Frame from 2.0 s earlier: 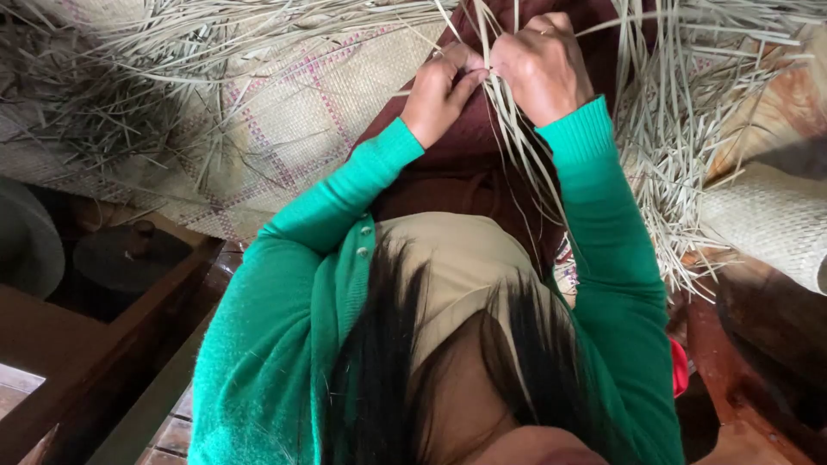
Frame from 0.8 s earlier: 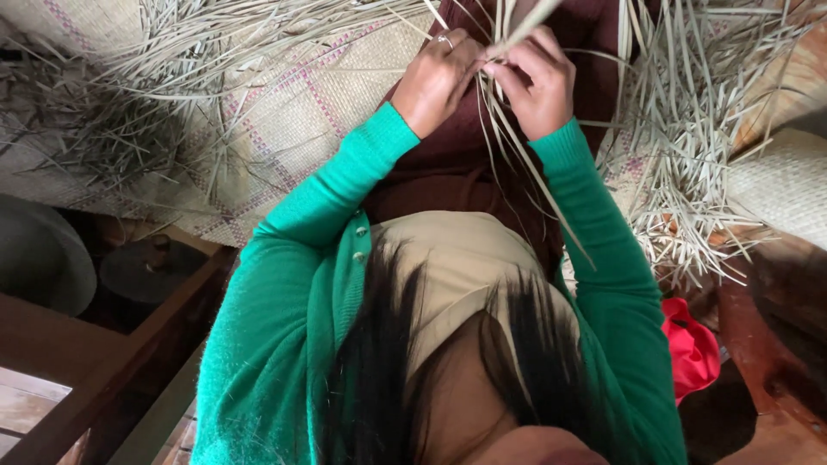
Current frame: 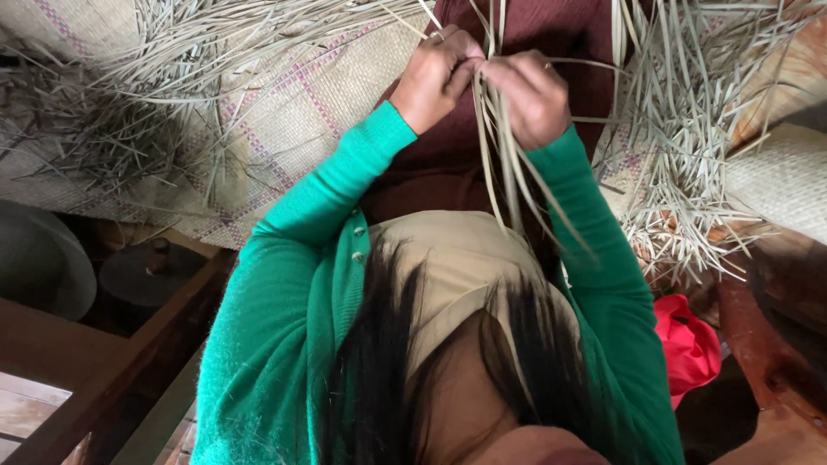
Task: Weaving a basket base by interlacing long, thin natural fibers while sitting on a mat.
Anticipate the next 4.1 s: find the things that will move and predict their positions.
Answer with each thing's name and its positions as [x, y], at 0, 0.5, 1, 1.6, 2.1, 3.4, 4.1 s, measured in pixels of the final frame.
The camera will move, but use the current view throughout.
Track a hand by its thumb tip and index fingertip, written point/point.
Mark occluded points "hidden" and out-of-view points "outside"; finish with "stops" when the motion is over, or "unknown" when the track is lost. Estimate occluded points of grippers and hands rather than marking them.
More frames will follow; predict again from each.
right hand: [494, 73]/[481, 60] [490, 55]/[485, 54] [494, 45]/[495, 48] [492, 80]/[494, 76] [492, 86]/[486, 79] [498, 64]/[500, 63] [471, 91]/[477, 67]

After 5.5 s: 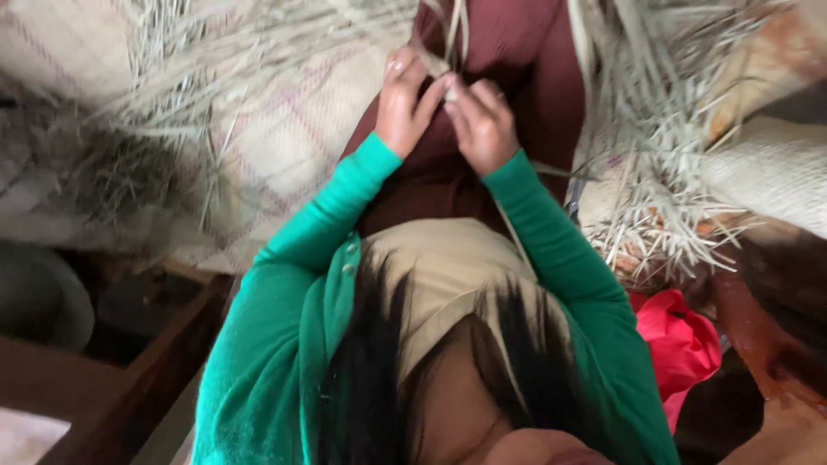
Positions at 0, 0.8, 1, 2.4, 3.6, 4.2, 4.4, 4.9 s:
partly woven fiber basket base: [446, 80] [456, 101] [455, 103] [453, 96] [435, 87] stops
long pale fiber strip: hidden hidden hidden outside [673, 69] [471, 70] [466, 71] [450, 43]
left hand: [449, 80]/[435, 79] [454, 87]/[458, 70] [452, 88]/[454, 76] [454, 84]/[459, 61] [646, 96]/[716, 60] outside outside outside
right hand: [450, 105]/[449, 78] [453, 119]/[457, 94] [523, 73]/[525, 62] outside/[602, 5] [562, 148]/[580, 145] [487, 151]/[489, 147] [492, 154]/[494, 148] [490, 81]/[482, 75]

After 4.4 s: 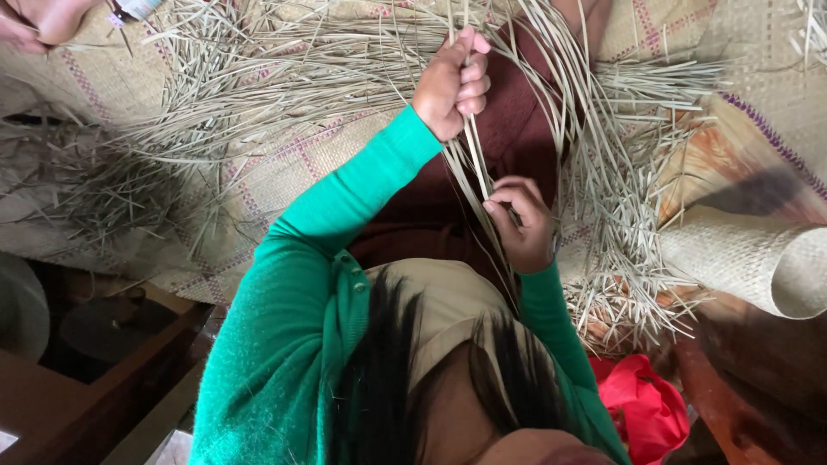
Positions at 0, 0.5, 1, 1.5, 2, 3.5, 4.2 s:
long pale fiber strip: [473, 139] [459, 118] [382, 129] hidden hidden hidden hidden
left hand: [463, 32]/[482, 47] [402, 34]/[415, 39] [448, 153]/[446, 146] [436, 157]/[439, 146] [436, 153]/[442, 146] [442, 157]/[448, 151] [448, 152]/[445, 151]
right hand: [488, 207]/[491, 202] [492, 150]/[485, 145] [460, 140]/[462, 144] [460, 141]/[457, 143] [460, 142]/[458, 142] [454, 152]/[453, 150] [461, 143]/[454, 143]

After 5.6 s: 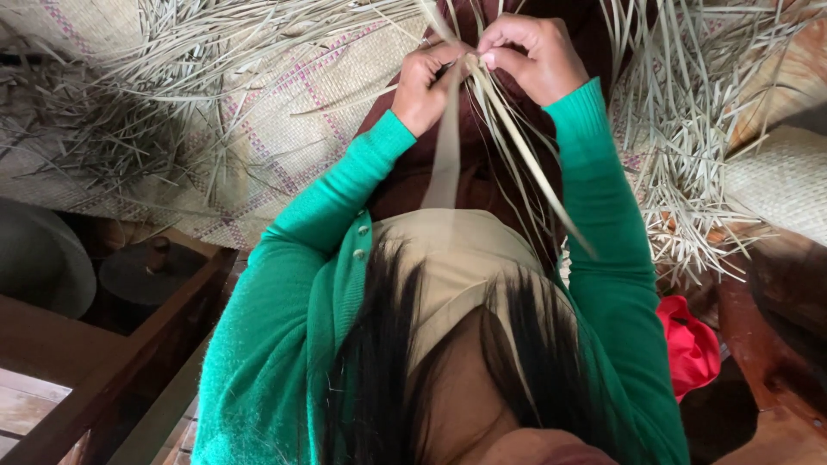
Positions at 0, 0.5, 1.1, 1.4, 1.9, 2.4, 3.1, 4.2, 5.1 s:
partly woven fiber basket base: [474, 63] [471, 59] [470, 66] [474, 66] [473, 67] [476, 63] [482, 68] [476, 57] [514, 37]
left hand: [469, 68]/[479, 63] [469, 51]/[468, 54] [463, 45]/[444, 43] [463, 59]/[447, 37] [460, 55]/[443, 16] [466, 55]/[444, 25] [470, 66]/[480, 52] [449, 62]/[519, 14] unknown
right hand: [491, 61]/[483, 54] [483, 54]/[479, 50] [475, 66]/[474, 53] [476, 61]/[472, 49] [473, 54]/[477, 56] [466, 71]/[474, 47] [473, 80]/[489, 49] [477, 77]/[486, 30] [626, 112]/[627, 81]

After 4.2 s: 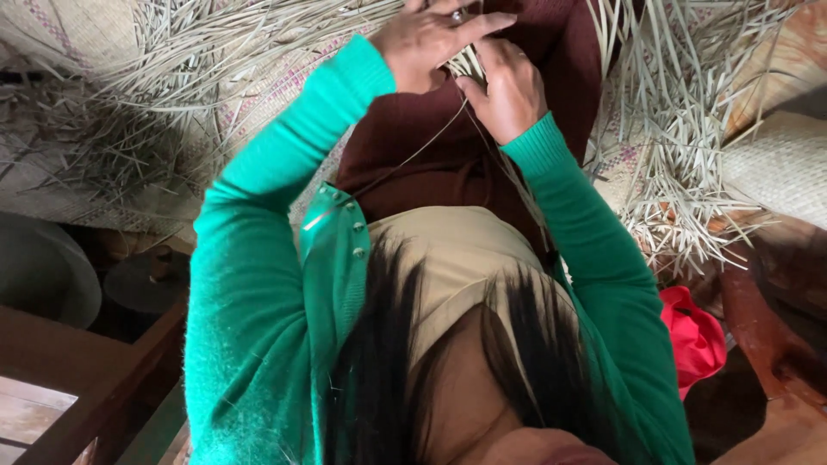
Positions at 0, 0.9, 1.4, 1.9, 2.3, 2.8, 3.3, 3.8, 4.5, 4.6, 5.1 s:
partly woven fiber basket base: [465, 62] [501, 42] [485, 77] [495, 113] [494, 107] [494, 108] [500, 100] [479, 85] stops
long pale fiber strip: hidden hidden hidden hidden hidden [614, 34] outside [515, 47] [477, 106] [477, 104] [490, 88]
right hand: [468, 82]/[475, 36] [616, 112]/[616, 82] [537, 200]/[542, 157] [596, 125]/[601, 99] [631, 41]/[636, 47] [616, 35]/[614, 39] [700, 10]/[690, 15] [521, 128]/[523, 138] [487, 170]/[488, 166] [488, 175]/[490, 170] [507, 196]/[514, 194]

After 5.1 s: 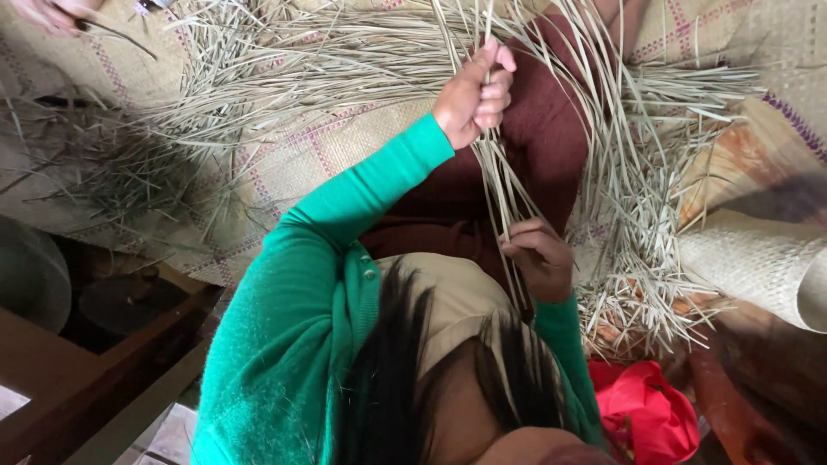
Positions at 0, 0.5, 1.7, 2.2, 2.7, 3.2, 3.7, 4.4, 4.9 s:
partly woven fiber basket base: [488, 145] [488, 145] [488, 145] [507, 152] [500, 155] [497, 153] [501, 153] stops
long pale fiber strip: [495, 161] [493, 120] [471, 125] [440, 136] [408, 148] hidden hidden hidden hidden
left hand: [485, 43]/[508, 67] outside/[464, 16] unknown
right hand: [503, 250]/[509, 248] [526, 212]/[524, 210] [512, 227]/[513, 226] [521, 140]/[521, 140] [502, 154]/[503, 152] [503, 154]/[501, 146] [500, 153]/[500, 150] [530, 155]/[530, 151] [510, 173]/[507, 167]

